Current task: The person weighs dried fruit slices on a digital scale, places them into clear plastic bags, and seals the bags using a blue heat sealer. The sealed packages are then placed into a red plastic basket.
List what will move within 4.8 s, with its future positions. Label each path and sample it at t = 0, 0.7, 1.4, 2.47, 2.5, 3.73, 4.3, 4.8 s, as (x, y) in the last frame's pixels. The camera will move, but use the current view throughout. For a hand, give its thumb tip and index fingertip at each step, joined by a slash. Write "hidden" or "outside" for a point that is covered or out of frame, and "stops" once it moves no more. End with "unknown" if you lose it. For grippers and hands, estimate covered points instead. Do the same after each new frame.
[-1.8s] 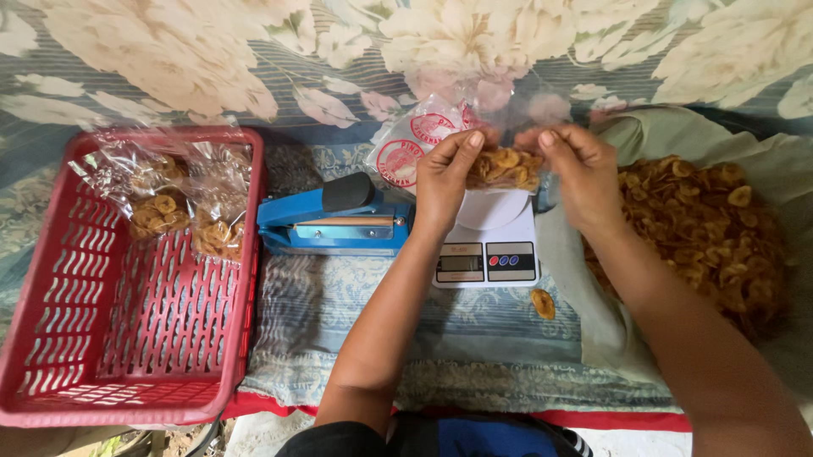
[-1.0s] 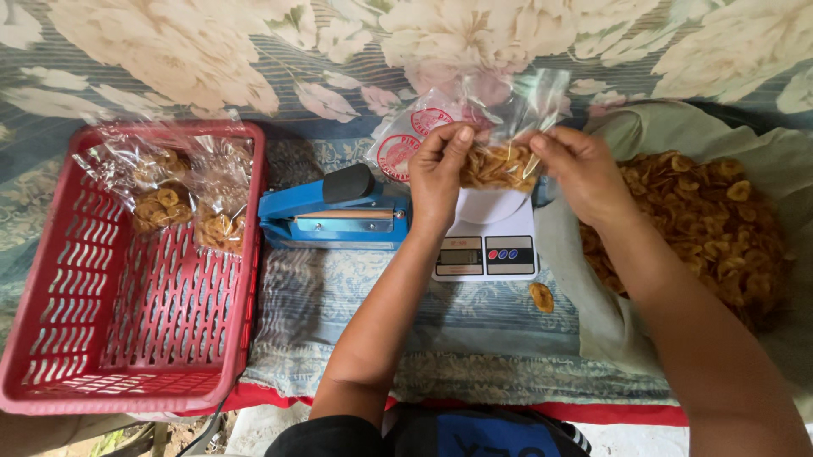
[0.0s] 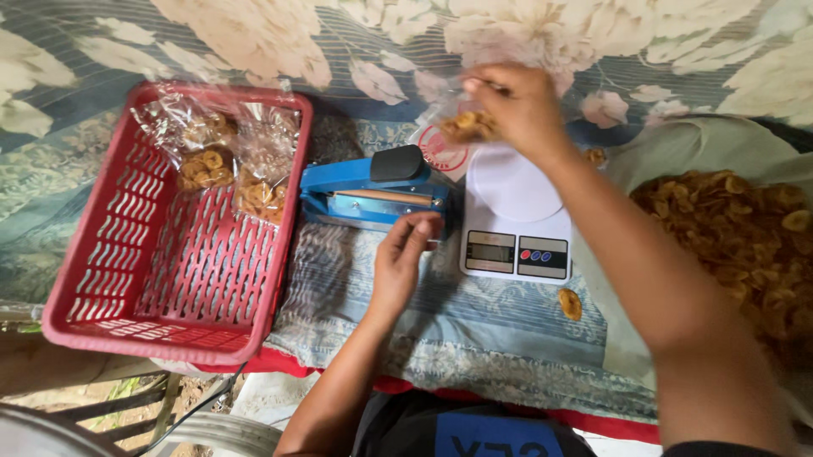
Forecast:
clear plastic bag of dried banana chips: (467, 117) (385, 197) (373, 199) (379, 195) (378, 195) (379, 202) stops
left hand: (425, 226)/(435, 218) (382, 206)/(396, 215) (358, 213)/(372, 219) (378, 213)/(393, 218) stops
right hand: (471, 84)/(466, 77) (435, 211)/(417, 198) (414, 214)/(398, 198) (431, 225)/(418, 191) (428, 231)/(414, 197) (338, 172)/(343, 154) (346, 177)/(351, 157) (350, 180)/(354, 162)

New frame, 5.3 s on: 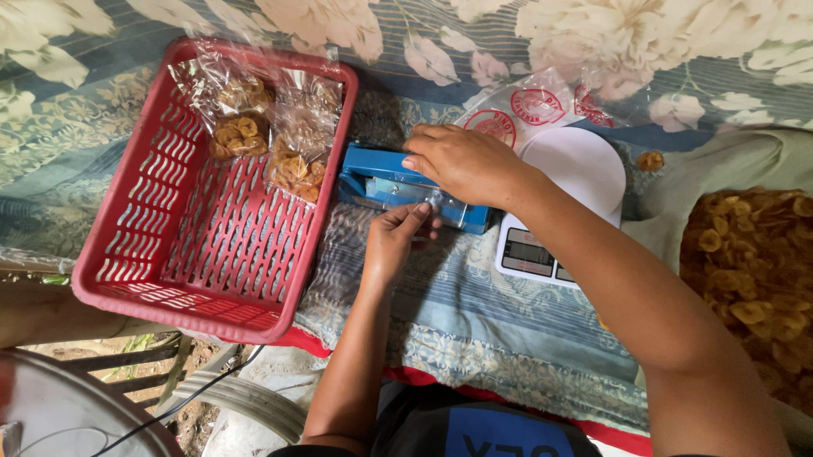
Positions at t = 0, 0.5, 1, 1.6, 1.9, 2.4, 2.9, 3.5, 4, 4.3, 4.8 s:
right hand: (408, 165)/(410, 152) (410, 167)/(412, 153) (419, 169)/(411, 140) (420, 163)/(416, 133) (419, 162)/(417, 132) (417, 162)/(415, 135) (413, 164)/(412, 134) (406, 158)/(414, 129) (385, 149)/(396, 114) (393, 148)/(403, 116) (403, 154)/(409, 131)

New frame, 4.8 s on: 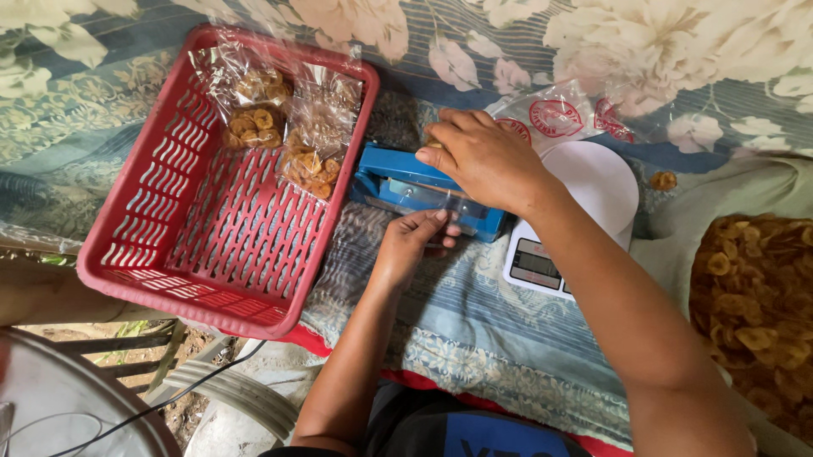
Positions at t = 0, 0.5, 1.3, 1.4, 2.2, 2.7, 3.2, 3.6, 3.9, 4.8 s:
left hand: (439, 213)/(452, 218) (441, 213)/(455, 218) (440, 216)/(454, 219) (440, 216)/(454, 219) (439, 213)/(454, 220) (443, 216)/(458, 220) (446, 210)/(460, 214) (453, 205)/(467, 211) (451, 208)/(464, 213) (447, 209)/(460, 213)
right hand: (425, 156)/(431, 133) (434, 164)/(433, 143) (439, 158)/(440, 134) (440, 158)/(441, 135) (438, 158)/(441, 131) (440, 150)/(441, 141) (425, 129)/(436, 105) (422, 126)/(435, 104) (420, 125)/(433, 105) (428, 153)/(439, 133)

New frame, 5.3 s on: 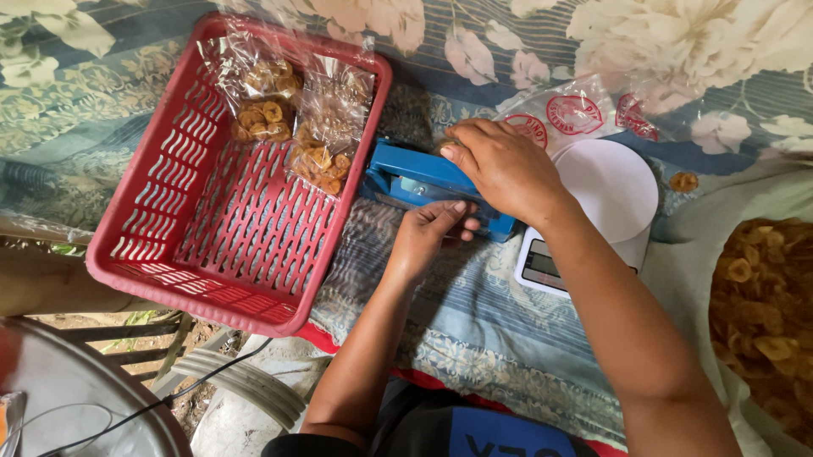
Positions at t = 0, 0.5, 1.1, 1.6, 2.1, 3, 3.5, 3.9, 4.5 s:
right hand: (448, 151)/(454, 135) (451, 157)/(449, 139) (455, 153)/(455, 130) (473, 160)/(463, 136) (472, 157)/(460, 135) (470, 142)/(460, 125) (466, 126)/(459, 106) (466, 124)/(459, 103) (466, 134)/(457, 115)

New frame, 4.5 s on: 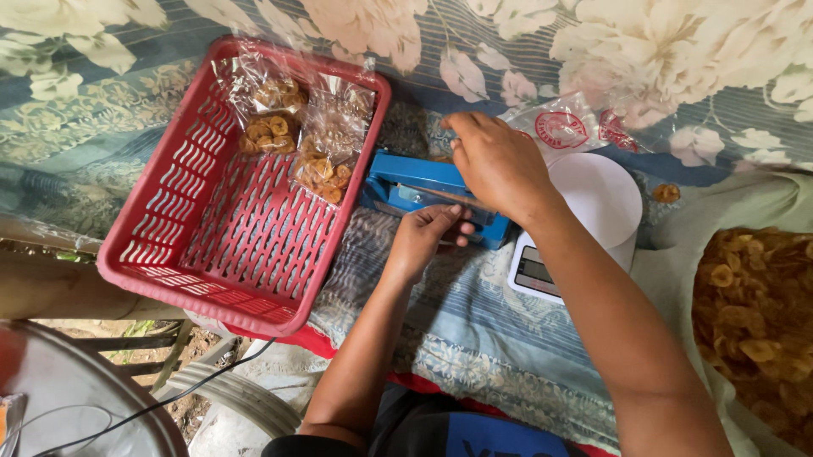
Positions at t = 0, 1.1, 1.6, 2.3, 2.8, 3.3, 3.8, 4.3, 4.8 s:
right hand: (460, 144)/(452, 127) (468, 165)/(448, 144) (471, 166)/(452, 147) (470, 167)/(452, 149) (472, 168)/(452, 148) (471, 168)/(452, 147) (470, 162)/(455, 144) (460, 141)/(447, 125) (513, 210)/(511, 167)

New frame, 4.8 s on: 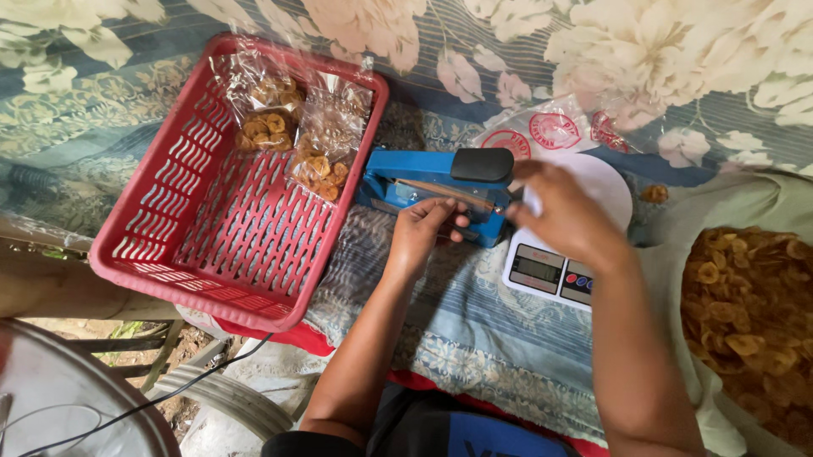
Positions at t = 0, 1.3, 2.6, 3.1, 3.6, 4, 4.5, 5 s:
clear plastic bag of dried banana chips: (445, 194) (527, 176) (603, 225) (605, 233) (369, 122) (268, 125) (269, 138) (269, 138)
empty clear plastic bag with red logo: (614, 129) (614, 129) (614, 129) (614, 129) (614, 129) (614, 129) (620, 115) (592, 110)
left hand: (451, 201)/(463, 207) (476, 215)/(486, 216) (595, 211)/(602, 198) (602, 221)/(608, 208) (323, 88)/(340, 88) (240, 91)/(246, 92) (373, 7)/outside (588, 101)/(577, 91)
right hand: (507, 206)/(505, 164) (558, 153)/(545, 148) (613, 231)/(612, 204) (618, 233)/(613, 212) (618, 166)/(615, 158) (627, 143)/(624, 136) (646, 118)/(637, 110) (603, 129)/(609, 125)

